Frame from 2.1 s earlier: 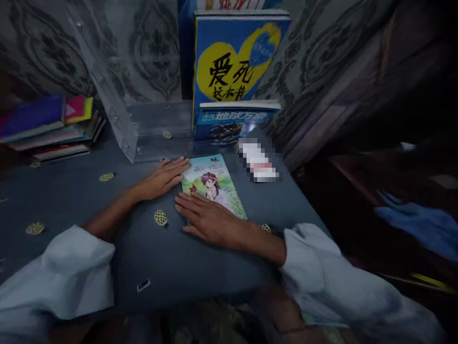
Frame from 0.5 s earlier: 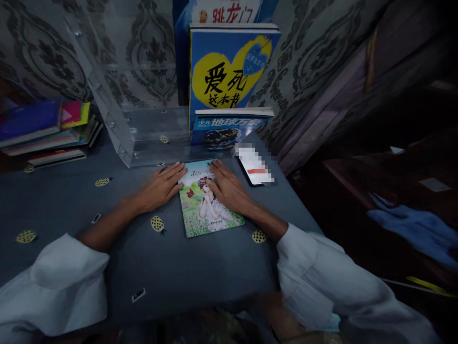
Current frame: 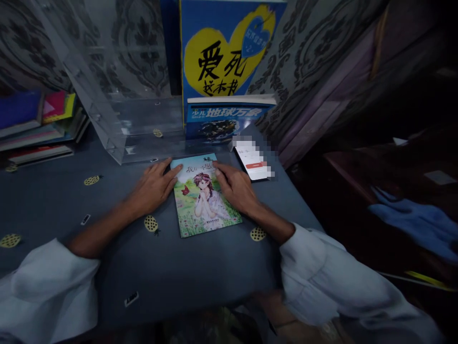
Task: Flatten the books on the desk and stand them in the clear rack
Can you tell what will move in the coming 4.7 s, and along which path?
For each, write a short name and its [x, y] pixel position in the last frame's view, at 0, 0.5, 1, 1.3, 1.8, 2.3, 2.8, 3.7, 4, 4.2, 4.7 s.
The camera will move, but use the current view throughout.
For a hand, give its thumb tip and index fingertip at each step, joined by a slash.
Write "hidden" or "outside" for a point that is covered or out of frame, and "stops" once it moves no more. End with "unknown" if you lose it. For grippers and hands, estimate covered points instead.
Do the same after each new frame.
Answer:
light green paperback with a girl on the cover: [205, 192] [184, 201] [177, 207] [175, 210] [176, 210] [177, 210] [175, 209] [186, 196] stops
left hand: [177, 178]/[180, 166] [165, 174]/[177, 164] [170, 173]/[185, 167] [207, 207]/[197, 184] [202, 205]/[197, 201] [203, 206]/[199, 200] [185, 202]/[191, 178] [194, 237]/[202, 213] [195, 232]/[199, 220] [194, 231]/[200, 222] [196, 228]/[196, 220]
right hand: [215, 171]/[208, 163] [216, 172]/[209, 163] [222, 166]/[214, 166] [220, 168]/[214, 175] [224, 162]/[218, 171] [228, 160]/[219, 172] [209, 188]/[212, 194] [208, 185]/[201, 171] [205, 189]/[200, 172] [203, 195]/[198, 174] [204, 227]/[195, 178]

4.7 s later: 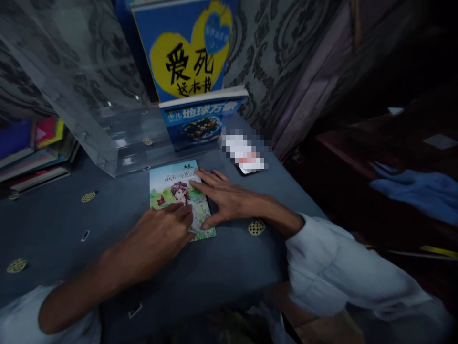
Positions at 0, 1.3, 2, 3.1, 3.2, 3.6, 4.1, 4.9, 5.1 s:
light green paperback with a girl on the cover: [180, 200] [185, 195] [203, 100] [195, 119] stops
left hand: [192, 230]/[193, 223] [149, 170]/[162, 161] [166, 99]/[171, 93] [166, 121]/[166, 127] [166, 121]/[166, 127] [166, 121]/[167, 126] [166, 121]/[167, 126] [167, 122]/[167, 127] [166, 119]/[164, 120]
right hand: [201, 229]/[187, 181] [200, 184]/[196, 168] [231, 99]/[227, 99] [223, 112]/[217, 113] [223, 112]/[216, 113] [225, 112]/[217, 117] [224, 112]/[217, 119] [225, 113]/[218, 109] [228, 108]/[219, 103]

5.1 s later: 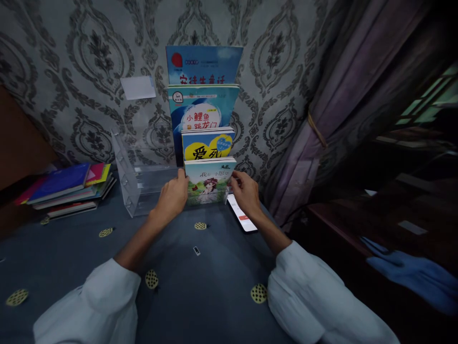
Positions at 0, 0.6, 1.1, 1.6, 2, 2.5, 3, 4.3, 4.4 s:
left hand: [187, 179]/[185, 179] [187, 180]/[184, 179] [188, 181]/[184, 179] [188, 181]/[183, 181] [170, 190]/[169, 181] [88, 188]/[71, 181] [63, 199]/[67, 191] unknown
right hand: [231, 178]/[225, 173] [233, 179]/[224, 178] [233, 179]/[225, 180] [234, 181]/[227, 176] [226, 202]/[227, 186] [210, 222]/[201, 213] [206, 228]/[197, 222] [205, 231]/[196, 227] [205, 232]/[195, 228]

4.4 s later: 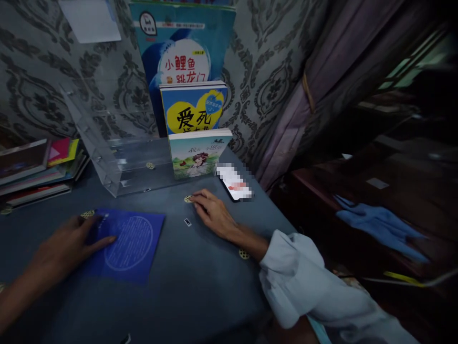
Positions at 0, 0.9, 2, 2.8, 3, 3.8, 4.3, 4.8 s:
thin dark blue booklet: hidden [171, 249] [189, 235] [187, 231] stops
right hand: [196, 204]/[186, 201] [180, 238]/[174, 227] [177, 244]/[170, 231] [178, 225]/[173, 205] [186, 209]/[183, 193] [188, 208]/[185, 192] [188, 207]/[184, 192] [195, 190]/[189, 181]

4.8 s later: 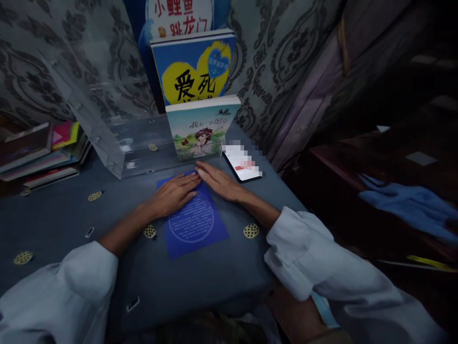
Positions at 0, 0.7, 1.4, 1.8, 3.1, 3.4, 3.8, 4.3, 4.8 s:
thin dark blue booklet: [190, 212] [190, 212] [191, 212] [194, 211] [185, 189] [208, 212] [202, 209] [204, 214] [205, 215]
left hand: [198, 195]/[204, 182] [207, 268]/[218, 225] [180, 194]/[170, 175] [179, 192]/[167, 178] [146, 188]/[157, 188] [175, 255]/[187, 259] [197, 262]/[199, 253] [185, 211]/[187, 198] [193, 201]/[197, 186]
right hand: [198, 170]/[193, 162] [193, 189]/[189, 175] [197, 189]/[198, 186] [200, 189]/[202, 191] [185, 214]/[179, 212] [198, 190]/[204, 192] [212, 156]/[221, 179] [202, 176]/[208, 181] [203, 171]/[212, 183]

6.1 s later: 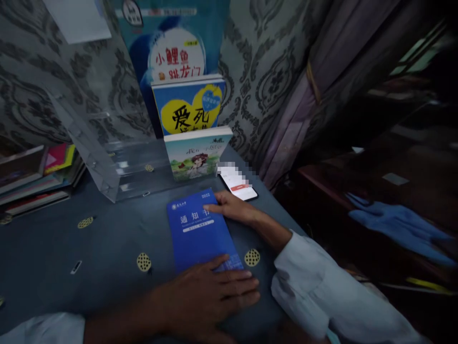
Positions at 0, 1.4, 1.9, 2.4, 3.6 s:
thin dark blue booklet: [201, 234] [199, 154] [198, 160] stops
left hand: outside/[261, 298] [170, 162]/[167, 146] [171, 167]/[171, 159] [174, 167]/[174, 165] [173, 170]/[173, 163]
right hand: [202, 211]/[206, 214] [218, 148]/[212, 147] [213, 154]/[210, 156] [219, 155]/[216, 154] [220, 156]/[213, 151]

